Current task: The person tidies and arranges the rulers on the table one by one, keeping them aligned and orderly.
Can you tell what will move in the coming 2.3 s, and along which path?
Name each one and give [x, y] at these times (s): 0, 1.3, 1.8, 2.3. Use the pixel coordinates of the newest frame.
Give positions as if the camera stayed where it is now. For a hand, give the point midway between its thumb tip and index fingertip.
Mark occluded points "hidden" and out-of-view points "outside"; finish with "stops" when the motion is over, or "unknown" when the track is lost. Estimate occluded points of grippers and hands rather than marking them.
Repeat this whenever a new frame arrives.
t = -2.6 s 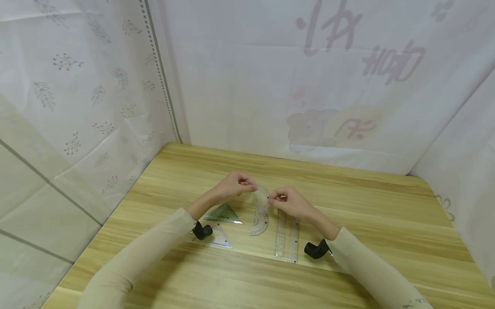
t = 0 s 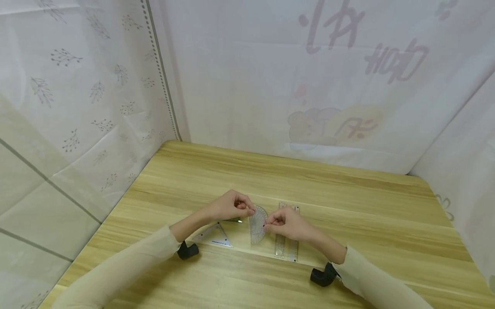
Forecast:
clear plastic protractor: [257, 227] [252, 252] [252, 257] [252, 258]
left hand: [247, 215] [244, 238] [245, 242] [246, 243]
right hand: [259, 231] [256, 258] [256, 262] [257, 264]

